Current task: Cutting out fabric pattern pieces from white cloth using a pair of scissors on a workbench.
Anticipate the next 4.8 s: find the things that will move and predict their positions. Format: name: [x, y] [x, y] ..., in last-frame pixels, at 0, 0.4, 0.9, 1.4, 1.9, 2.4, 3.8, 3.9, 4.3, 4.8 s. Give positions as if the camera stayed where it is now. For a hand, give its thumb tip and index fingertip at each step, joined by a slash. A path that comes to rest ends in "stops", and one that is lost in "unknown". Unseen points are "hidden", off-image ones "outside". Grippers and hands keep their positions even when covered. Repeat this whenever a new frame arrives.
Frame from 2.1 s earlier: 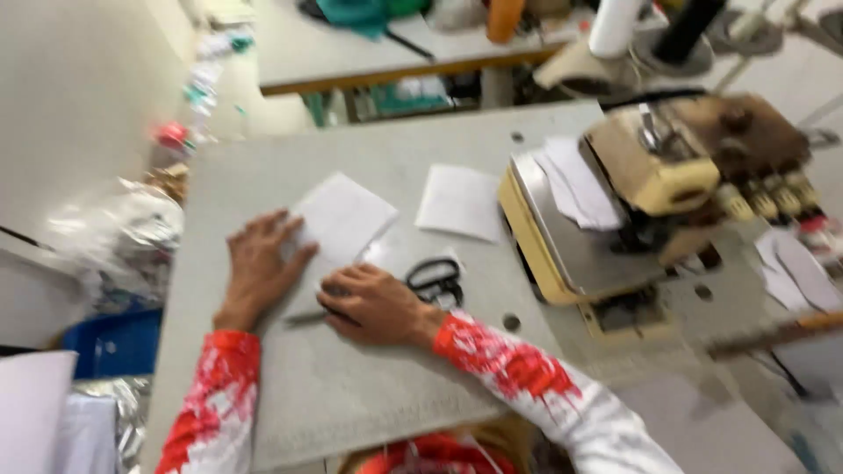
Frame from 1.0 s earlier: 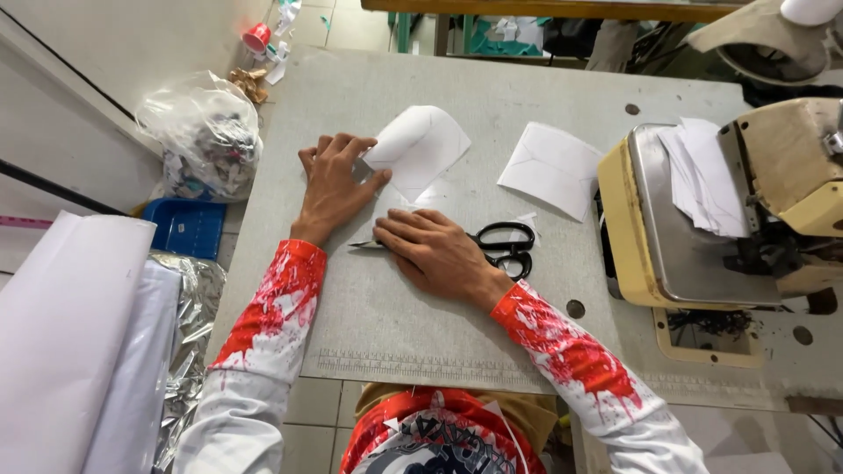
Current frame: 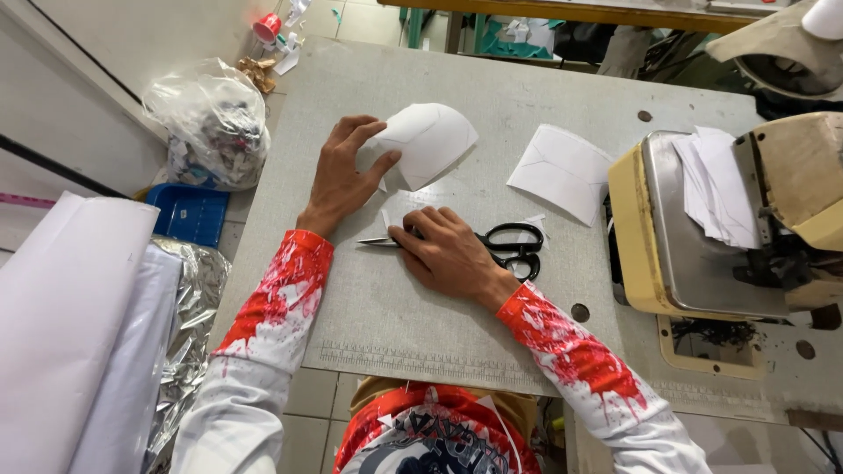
white fabric square with traced pattern: [425, 144] [429, 145] [440, 153] [431, 156] [431, 156] [431, 156] [431, 156] [431, 156] [431, 156] [394, 162]
small triangular white fabric scrap: [387, 217] [387, 217] [387, 217] [387, 217] [387, 217] [364, 206] [349, 168] [344, 170] [316, 114] [291, 116]
left hand: [397, 150]/[385, 124] [399, 152]/[388, 124] [407, 179]/[399, 145] [366, 209]/[326, 121] [377, 217]/[347, 124] [389, 227]/[361, 133] [366, 182]/[363, 164] [364, 182]/[362, 175] [268, 134]/[271, 84] [372, 179]/[379, 147]
right hand: [402, 247]/[392, 232] [404, 251]/[376, 232] [398, 255]/[402, 192] [400, 255]/[403, 204] [401, 258]/[402, 206] [402, 258]/[400, 208] [402, 257]/[400, 207] [402, 257]/[400, 207] [401, 255]/[403, 206] [420, 239]/[429, 229]

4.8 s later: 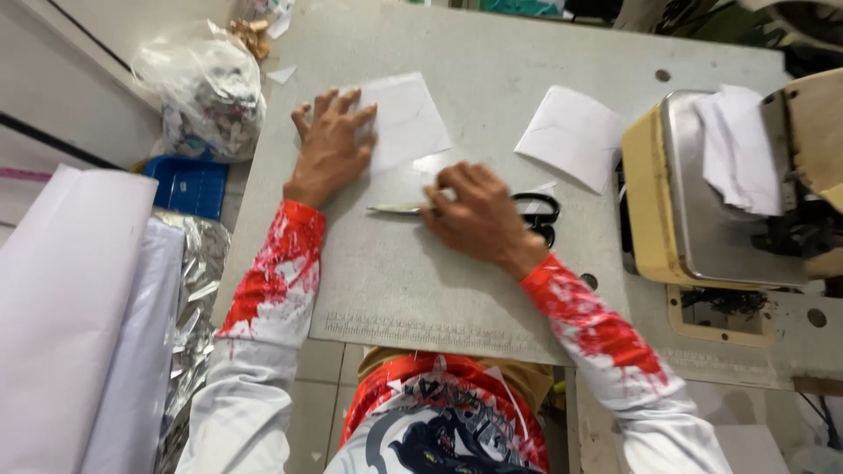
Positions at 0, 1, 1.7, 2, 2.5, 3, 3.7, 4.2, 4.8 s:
black-handled tailor's scissors: [466, 213] [469, 217] [536, 370] [522, 359] [521, 361] [525, 371] [521, 371] [518, 368] [514, 358]
white fabric square with traced pattern: [393, 124] [360, 147] [451, 219] [450, 232] [454, 243] [457, 246] stops
left hand: [369, 142]/[376, 108] [363, 162]/[357, 115] [449, 258]/[456, 200] [451, 270]/[462, 213] [453, 274]/[465, 217] [452, 275]/[464, 220] [457, 276]/[467, 222] [456, 278]/[468, 223] [460, 283]/[468, 229]
right hand: [420, 204]/[429, 193] [519, 258]/[487, 204] [581, 436]/[557, 386] [546, 427]/[543, 374] [525, 431]/[537, 377] [527, 440]/[543, 387] [522, 438]/[538, 387] [513, 438]/[534, 386] [513, 426]/[532, 376]

